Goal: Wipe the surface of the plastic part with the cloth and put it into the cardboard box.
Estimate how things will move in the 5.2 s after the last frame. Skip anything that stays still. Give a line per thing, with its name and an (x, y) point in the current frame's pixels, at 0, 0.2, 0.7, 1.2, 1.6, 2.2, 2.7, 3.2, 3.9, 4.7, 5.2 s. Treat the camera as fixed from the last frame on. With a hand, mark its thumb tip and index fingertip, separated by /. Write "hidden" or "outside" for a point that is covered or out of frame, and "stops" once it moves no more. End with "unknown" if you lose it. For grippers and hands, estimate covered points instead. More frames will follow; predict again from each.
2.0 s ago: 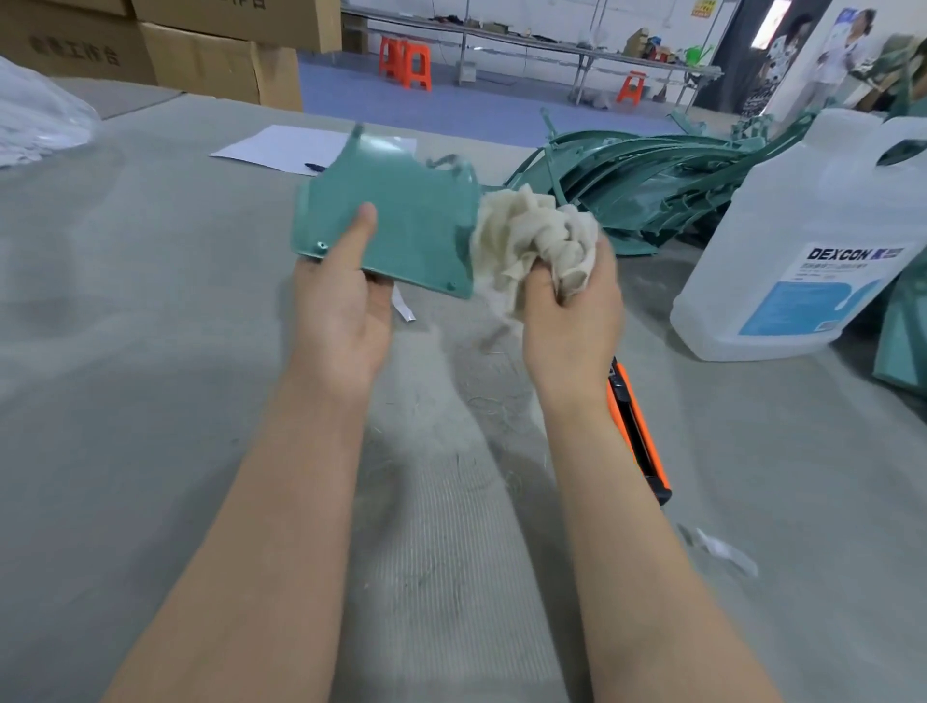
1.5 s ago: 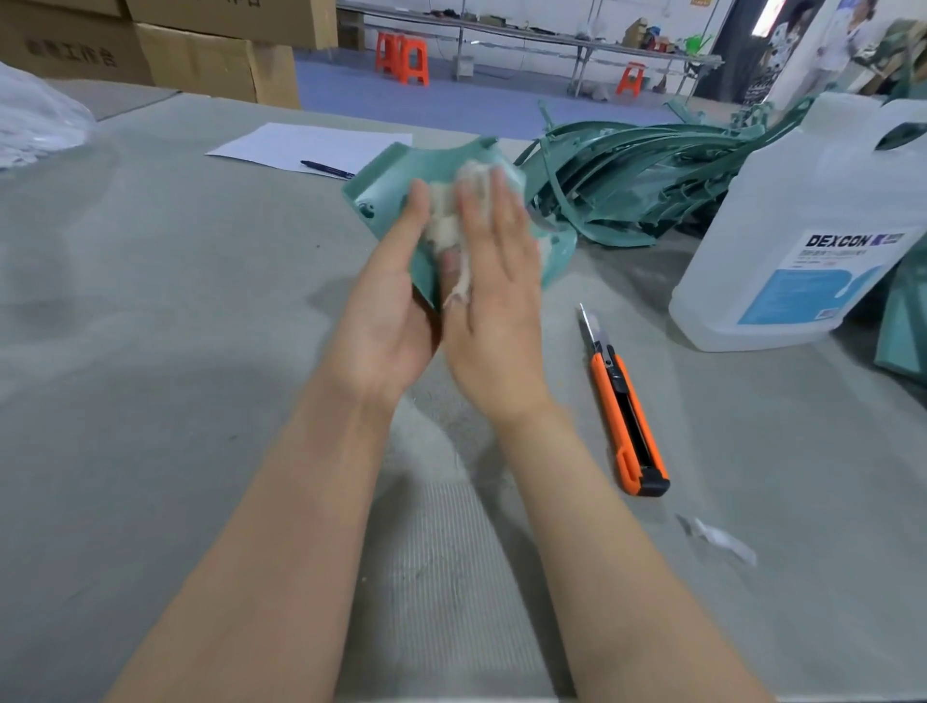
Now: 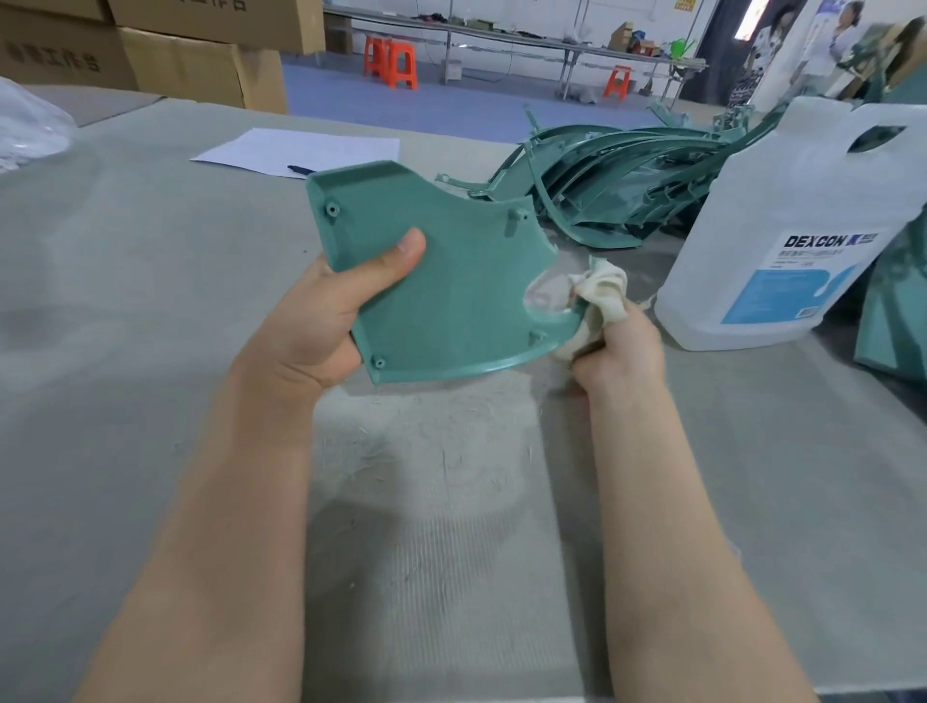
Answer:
green curved plastic panel: (452, 283) (442, 285) (428, 279) (412, 270) (411, 271) (458, 295) (477, 324) (447, 368) (431, 222) (441, 290) (407, 232)
off-white cloth: (598, 294) (616, 299) (632, 301) (656, 298) (474, 253) (534, 258) (530, 217) (426, 227) (597, 247) (517, 268) (378, 258)
left hand: (414, 243)/(447, 225) (403, 246)/(441, 231) (390, 227)/(417, 213) (362, 212)/(394, 210) (414, 226)/(423, 216) (433, 237)/(439, 237) (501, 273)/(504, 258) (451, 254)/(453, 222) (432, 219)/(442, 195) (429, 253)/(451, 258) (366, 213)/(410, 243)
right hand: (570, 296)/(577, 284) (584, 294)/(602, 283) (604, 298)/(608, 295) (642, 294)/(635, 297) (498, 235)/(538, 172) (556, 241)/(554, 230) (554, 205)/(548, 231) (462, 224)/(499, 141) (625, 250)/(603, 248) (527, 267)/(521, 265) (384, 289)/(380, 254)

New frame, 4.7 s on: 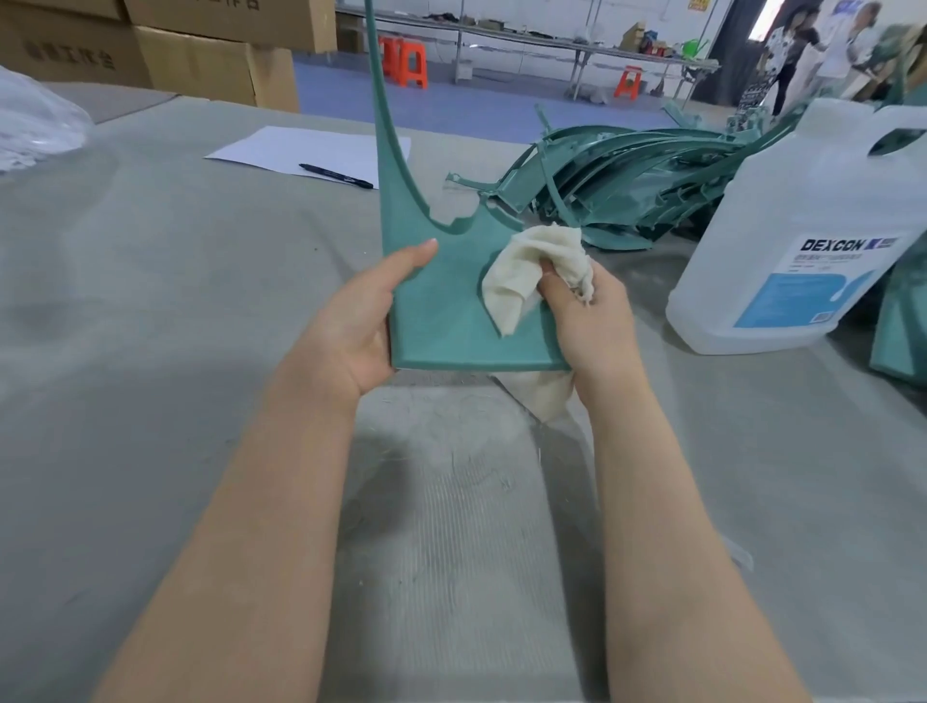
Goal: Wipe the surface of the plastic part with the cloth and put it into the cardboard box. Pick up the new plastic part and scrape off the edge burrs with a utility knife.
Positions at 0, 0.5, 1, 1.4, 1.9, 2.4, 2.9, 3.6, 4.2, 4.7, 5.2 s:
green curved plastic panel: (452, 290) (420, 231) (388, 224) (329, 194) hidden hidden hidden hidden hidden hidden hidden
green curved plastic panel: (623, 229) (623, 229) (623, 229) (623, 229) (623, 229) (623, 229) (623, 229) (623, 229) (623, 174) (614, 156) (565, 219)
off-white cloth: (529, 268) (390, 257) (420, 249) (545, 328) stops
left hand: (441, 253)/(462, 258) (378, 211)/(422, 242) (365, 200)/(418, 211) (273, 188)/(311, 183) outside outside unknown
right hand: (538, 267)/(532, 266) (395, 287)/(392, 253) (438, 276)/(429, 243) (526, 279)/(539, 253) outside outside outside (617, 274)/(604, 263) (570, 238)/(599, 218) (598, 225)/(597, 227) (646, 228)/(590, 238)

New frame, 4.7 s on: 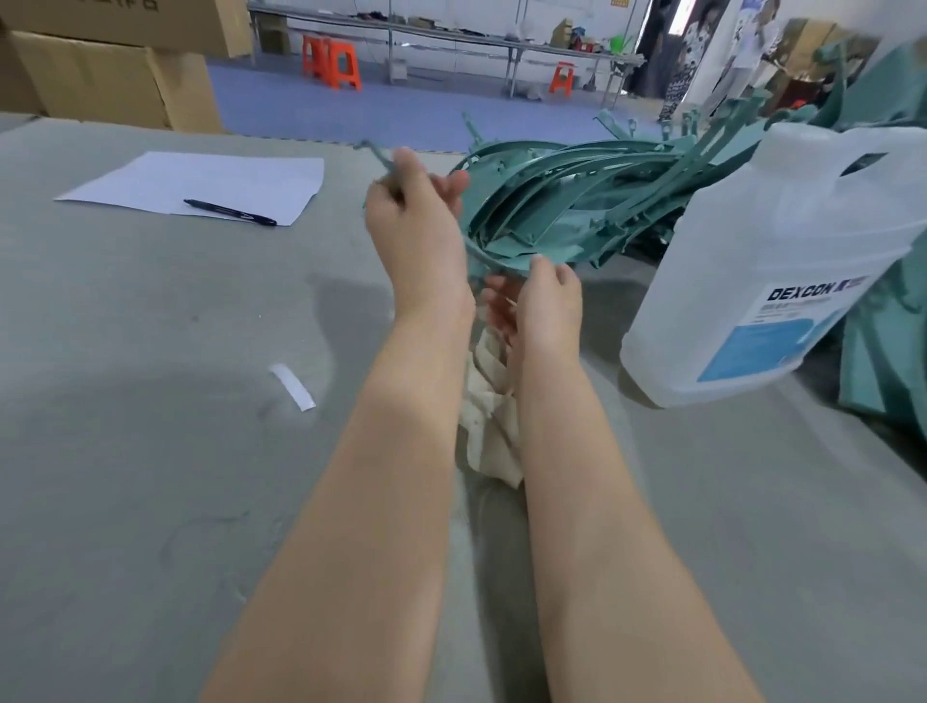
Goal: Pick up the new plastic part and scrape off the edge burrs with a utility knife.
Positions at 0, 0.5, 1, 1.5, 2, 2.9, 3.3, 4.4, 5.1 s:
green curved plastic panel: (529, 258) (478, 343) (449, 312) (417, 339) (309, 286) (325, 301) (359, 312) (482, 300) (355, 341)
orange utility knife: (587, 541) (587, 541) (587, 541) (587, 541) (587, 541) (573, 547) (564, 410) (545, 459) (431, 494)
left hand: (398, 153)/(433, 179) (60, 286)/(129, 282) (372, 342)/(385, 343) (324, 350)/(354, 335) (353, 367)/(379, 375) (295, 340)/(314, 363) (303, 343)/(310, 367) (277, 392)/(275, 352) (335, 346)/(362, 348)
right hand: (535, 269)/(536, 266) (590, 294)/(524, 300) (487, 375)/(495, 350) (514, 358)/(528, 342) (369, 379)/(356, 374) (526, 467)/(540, 434) (603, 328)/(586, 321) (540, 346)/(562, 356) (408, 365)/(434, 379)

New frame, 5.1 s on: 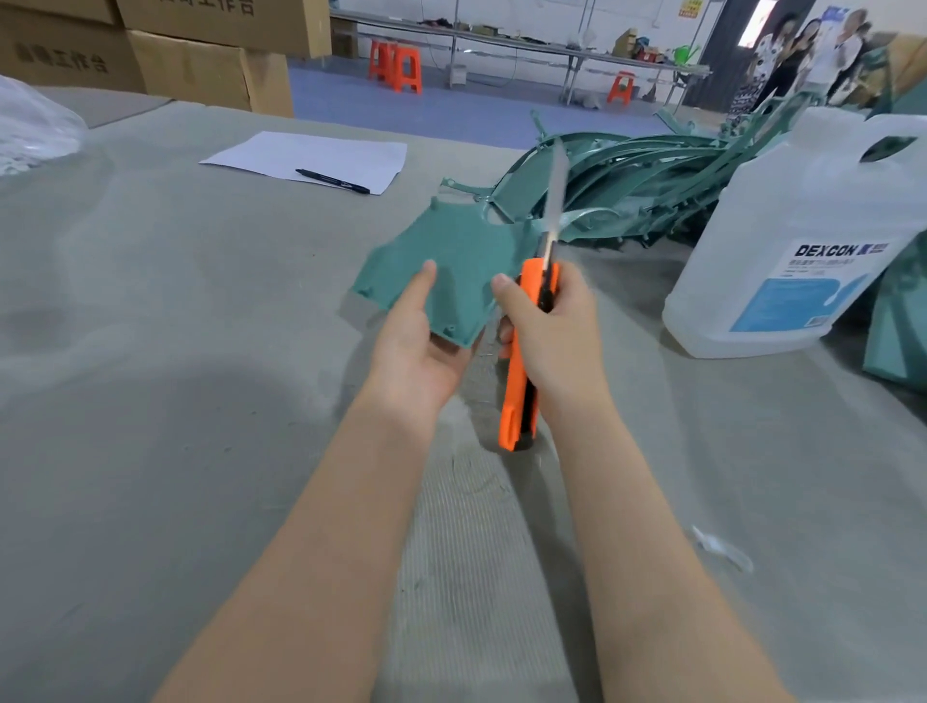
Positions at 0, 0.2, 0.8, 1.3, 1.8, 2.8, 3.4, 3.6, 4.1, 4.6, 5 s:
green curved plastic panel: (456, 261) (424, 252) (407, 250) (409, 249) (407, 250) (415, 265) (414, 255) (416, 254) (419, 261) (417, 261) (401, 264)
orange utility knife: (530, 326) (531, 337) (599, 347) (598, 346) (597, 344) (539, 343) (545, 339) (540, 337) (510, 333) (507, 335) (491, 320)
left hand: (444, 262)/(463, 265) (408, 266)/(410, 275) (378, 260)/(369, 271) (379, 262)/(372, 274) (377, 264)/(373, 273) (386, 276)/(384, 284) (388, 274)/(386, 276) (393, 276)/(392, 277) (398, 282)/(399, 280) (400, 282)/(405, 282) (389, 279)/(394, 276)
right hand: (499, 277)/(519, 286) (517, 252)/(516, 275) (631, 278)/(604, 302) (630, 282)/(600, 300) (628, 280)/(598, 297) (532, 270)/(510, 289) (538, 263)/(524, 293) (534, 264)/(518, 284) (487, 273)/(479, 293) (481, 276)/(468, 294) (453, 288)/(448, 310)

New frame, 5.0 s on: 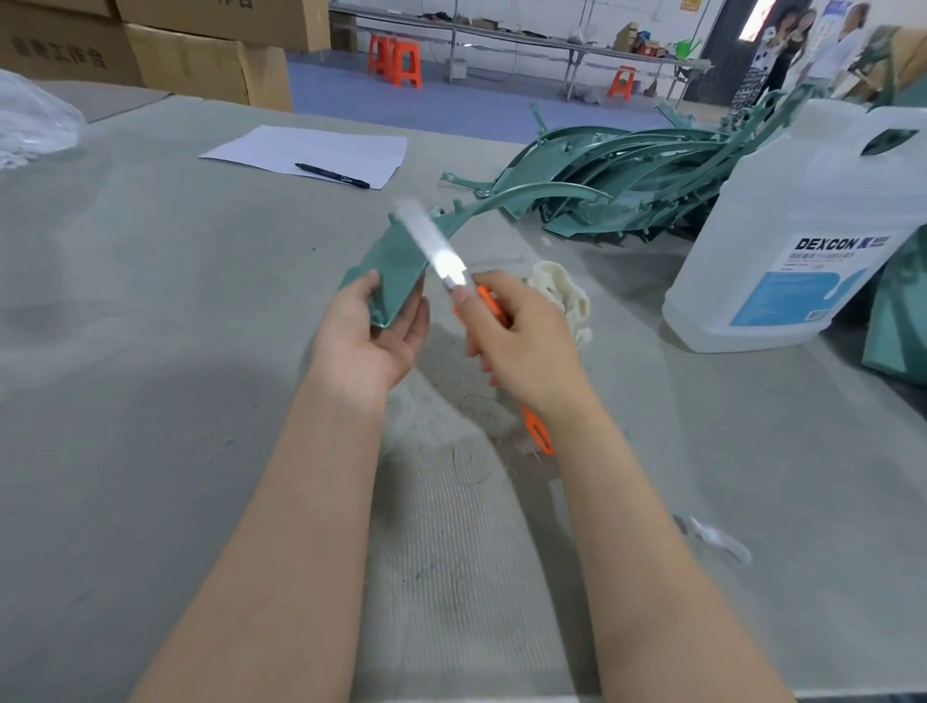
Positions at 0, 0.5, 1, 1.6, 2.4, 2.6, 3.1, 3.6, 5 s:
green curved plastic panel: (401, 258) (408, 250) (406, 251) (412, 246) (404, 248) (403, 249) (399, 246) (396, 240) (420, 248)
orange utility knife: (492, 312) (504, 326) (502, 329) (520, 311) (502, 328) (502, 329) (533, 323) (473, 320) (528, 298)
right hand: (453, 281)/(449, 304) (480, 269)/(470, 294) (475, 276)/(465, 296) (497, 255)/(489, 281) (477, 273)/(465, 293) (476, 275)/(468, 294) (514, 259)/(506, 266) (432, 308)/(427, 288) (496, 265)/(499, 260)

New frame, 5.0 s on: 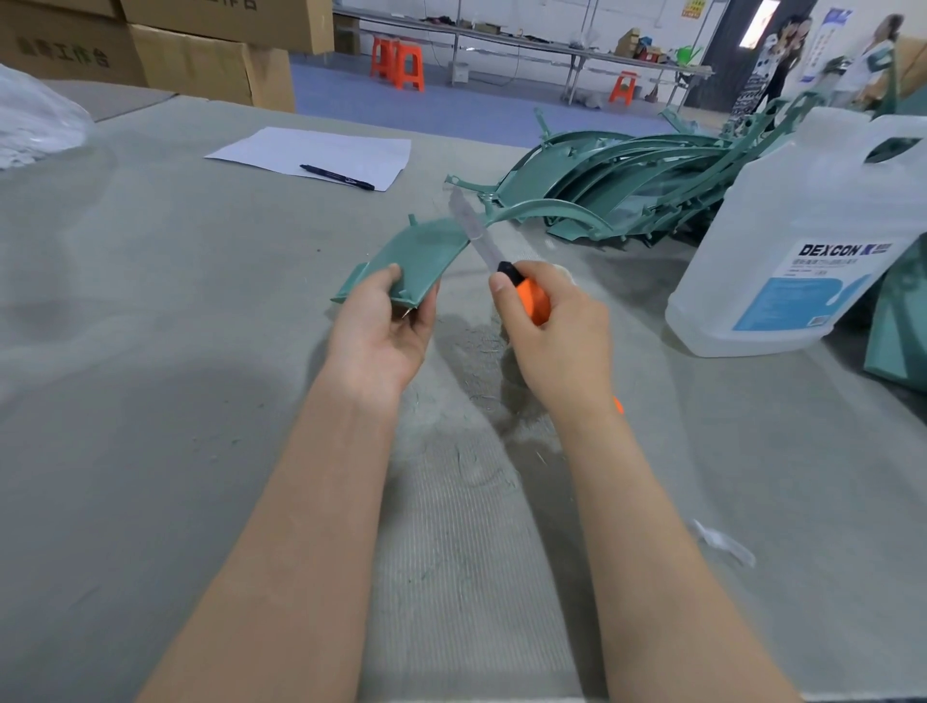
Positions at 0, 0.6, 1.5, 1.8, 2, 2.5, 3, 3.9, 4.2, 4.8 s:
green curved plastic panel: (426, 251) (408, 253) (434, 253) (412, 251) (403, 254) (417, 251) (437, 245) (420, 244) (426, 240) (416, 243)
orange utility knife: (533, 302) (510, 308) (566, 300) (537, 301) (499, 314) (513, 309) (563, 294) (535, 304) (568, 298) (526, 304)
right hand: (502, 269)/(505, 263) (472, 275)/(493, 317) (538, 262)/(544, 316) (504, 262)/(526, 320) (455, 285)/(500, 338) (475, 274)/(507, 332) (535, 253)/(552, 316) (499, 266)/(522, 323) (537, 259)/(552, 321) (486, 266)/(520, 322)

